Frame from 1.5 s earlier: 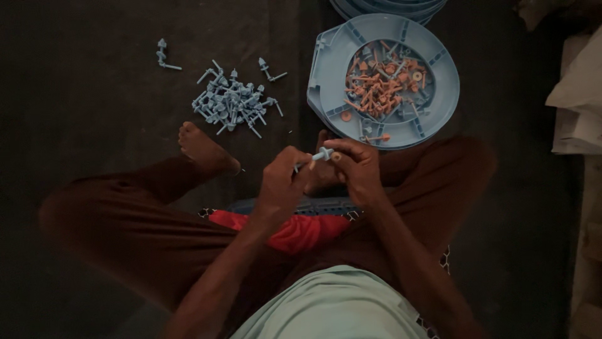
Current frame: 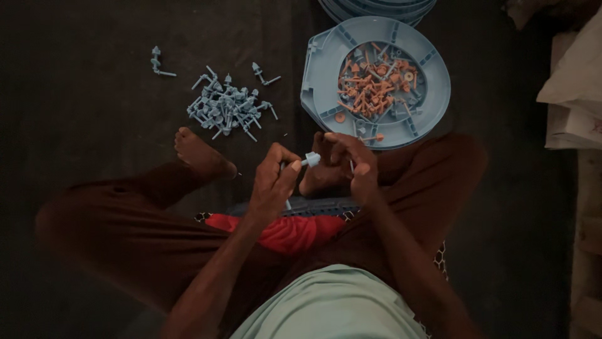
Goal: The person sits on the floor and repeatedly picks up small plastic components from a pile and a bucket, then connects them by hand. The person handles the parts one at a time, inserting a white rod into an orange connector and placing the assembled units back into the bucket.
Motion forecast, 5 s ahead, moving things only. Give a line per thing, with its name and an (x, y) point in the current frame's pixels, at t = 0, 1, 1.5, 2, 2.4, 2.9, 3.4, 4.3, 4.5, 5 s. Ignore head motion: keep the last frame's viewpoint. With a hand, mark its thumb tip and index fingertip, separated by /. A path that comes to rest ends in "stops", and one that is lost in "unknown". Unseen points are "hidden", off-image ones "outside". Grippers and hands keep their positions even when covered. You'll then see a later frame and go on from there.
blue hinge bolt with nut: (299, 165) (253, 152) hidden hidden hidden hidden hidden hidden hidden hidden
blue hinge bolt with nut: hidden hidden hidden hidden (397, 117) (396, 121) (314, 127) (311, 127) (311, 126) (296, 130)
left hand: (297, 161)/(296, 166) (249, 132)/(249, 132) (202, 78)/(205, 71) (218, 67)/(219, 62) (226, 77)/(228, 70) (296, 120)/(293, 98) (308, 126)/(301, 135) (288, 115)/(294, 133) (289, 115)/(294, 133) (274, 121)/(280, 137)
right hand: (368, 165)/(332, 135) (334, 146)/(327, 161) (391, 122)/(388, 123) (390, 131)/(397, 126) (395, 121)/(397, 122) (406, 118)/(405, 122) (358, 119)/(355, 120) (368, 127)/(368, 127) (384, 118)/(383, 119) (401, 109)/(398, 114)

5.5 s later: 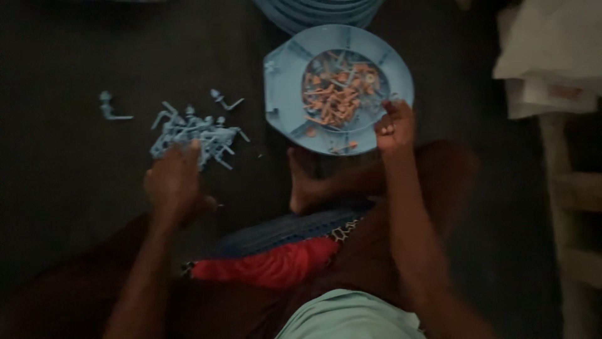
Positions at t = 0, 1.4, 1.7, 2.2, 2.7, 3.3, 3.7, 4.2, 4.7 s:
blue L-shaped hinge bolt: hidden hidden hidden (366, 96) (318, 149) (271, 185) (269, 189) (298, 201) (300, 198)
blue plastic washer: hidden hidden hidden hidden (332, 154) (331, 192) (325, 189) (317, 186) (311, 193)
blue plastic cone nut: hidden hidden hidden hidden hidden (315, 172) (311, 165) (324, 162) (309, 181)
left hand: (205, 158)/(187, 145) (198, 133)/(187, 118) (203, 137)/(188, 121) (221, 139)/(210, 119) (304, 182)/(314, 162) (261, 197)/(259, 185) (263, 195)/(257, 189) (292, 213)/(289, 205) (292, 214)/(287, 216)
right hand: (403, 100)/(398, 100) (348, 112)/(352, 115) (347, 114)/(356, 113) (360, 102)/(364, 101) (320, 155)/(320, 159) (322, 160)/(300, 166) (322, 157)/(308, 162) (336, 147)/(314, 160) (321, 165)/(301, 176)

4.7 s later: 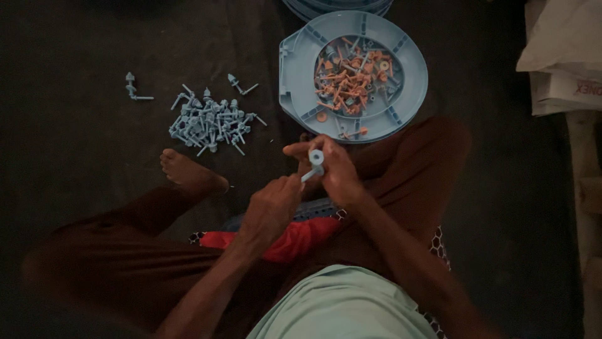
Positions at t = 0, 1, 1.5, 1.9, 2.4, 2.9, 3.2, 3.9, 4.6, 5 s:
blue L-shaped hinge bolt: (308, 175) (285, 180) (283, 164) (284, 165) (286, 168) (284, 167) (288, 169) stops
blue plastic washer: (318, 170) (287, 179) hidden hidden hidden hidden hidden hidden hidden hidden
blue plastic cone nut: (316, 157) (314, 157) (313, 157) (315, 150) (306, 157) (306, 156) (310, 160) (306, 163) stops
left hand: (299, 189)/(294, 191) (303, 187)/(284, 150) (280, 170)/(275, 169) (280, 170)/(274, 169) (284, 173)/(278, 172) (281, 172)/(277, 172) (283, 175)/(278, 174) stops
right hand: (328, 142)/(310, 154) (304, 174)/(300, 167) (323, 150)/(316, 141) (319, 146)/(311, 141) (313, 152)/(309, 146) (310, 166)/(303, 153) (319, 144)/(309, 155) (313, 166)/(304, 138) (347, 182)/(322, 131) (334, 171)/(320, 120)

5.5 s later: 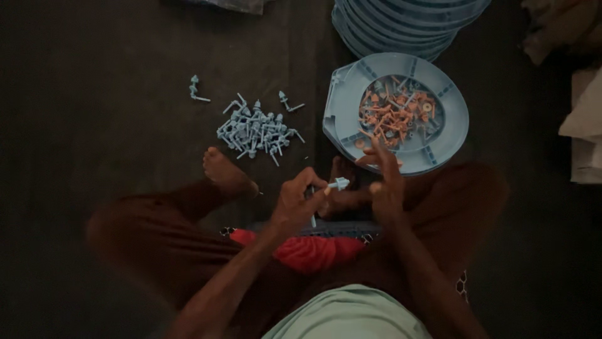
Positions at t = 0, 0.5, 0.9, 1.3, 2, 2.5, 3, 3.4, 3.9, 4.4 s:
blue L-shaped hinge bolt: (326, 187) (324, 194) (322, 192) (309, 182) (261, 170) stops
blue plastic cone nut: (342, 184) (339, 191) (337, 189) (322, 177) (268, 181) stops
blue plastic cone nut: hidden hidden hidden hidden hidden hidden (397, 140) (424, 142) hidden hidden
left hand: (328, 190)/(323, 189) (328, 193)/(324, 193) (324, 192)/(319, 192) (311, 181)/(306, 180) (270, 91)/(259, 74) (270, 94)/(262, 79) (278, 99)/(273, 81) (278, 101)/(273, 82) (274, 105)/(269, 85) (274, 107)/(268, 87)
right hand: (367, 187)/(367, 146) (355, 186)/(335, 185) (374, 178)/(338, 179) (405, 165)/(373, 149) (436, 151)/(435, 148) (383, 147)/(389, 145) (401, 139)/(400, 140) (441, 136)/(429, 133) (438, 146)/(439, 146) (434, 143)/(438, 137)

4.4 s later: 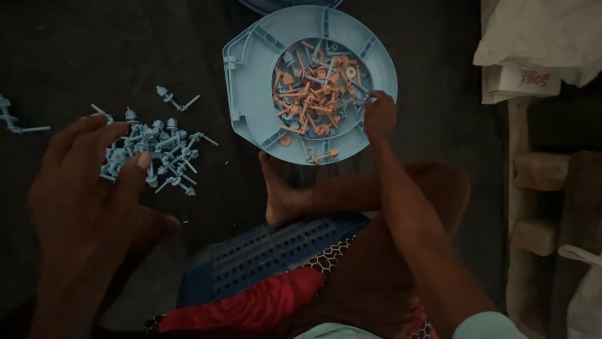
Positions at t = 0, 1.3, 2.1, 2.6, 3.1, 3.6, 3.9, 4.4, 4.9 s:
left hand: (140, 165)/(114, 133) (142, 161)/(126, 128) (139, 154)/(114, 123) (132, 159)/(103, 129) (131, 160)/(103, 133) (145, 162)/(121, 132) (154, 160)/(131, 128) (155, 156)/(131, 125) (157, 153)/(135, 122)
right hand: (368, 101)/(371, 92) (370, 55)/(372, 53) (334, 132)/(341, 136) (297, 150)/(306, 145) (315, 135)/(319, 141) (339, 117)/(341, 124) (336, 124)/(337, 133) (358, 103)/(358, 92) (341, 74)/(341, 70)

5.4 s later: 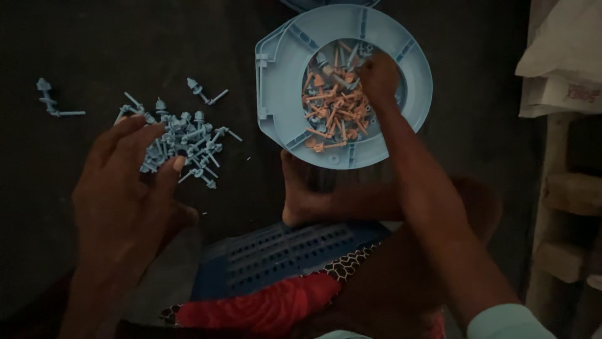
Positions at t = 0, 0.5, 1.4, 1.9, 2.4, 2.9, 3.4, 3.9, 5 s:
blue hinge bolt with pale washer: hidden hidden (324, 198) (319, 233) (300, 305) (288, 240) hidden hidden hidden
left hand: (175, 164)/(155, 130) (177, 167)/(157, 136) (307, 224)/(310, 210) (302, 289)/(300, 240) (267, 305)/(276, 268) (254, 274)/(248, 234) (198, 216)/(190, 178) (157, 199)/(143, 172) (332, 247)/(320, 200)
right hand: (361, 65)/(370, 74) (354, 68)/(356, 71) (360, 169)/(361, 171) (372, 213)/(373, 216) (344, 296)/(345, 296) (329, 242)/(322, 231) (392, 118)/(394, 113) (366, 59)/(366, 58) (374, 190)/(371, 188)

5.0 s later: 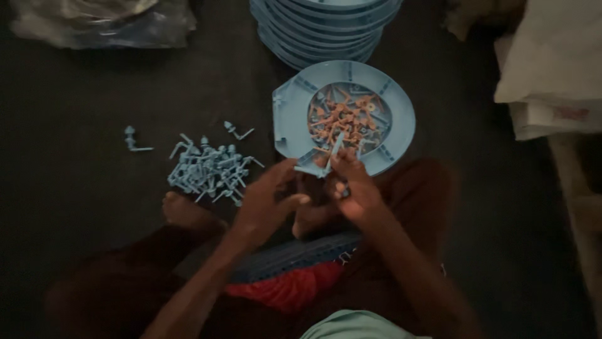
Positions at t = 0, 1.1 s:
blue L-shaped hinge bolt: (330, 162) (250, 214)
blue plastic cone nut: (344, 192) (309, 188)
left hand: (301, 194)/(291, 161) (253, 217)/(247, 210)
right hand: (335, 159)/(333, 159) (318, 178)/(298, 174)

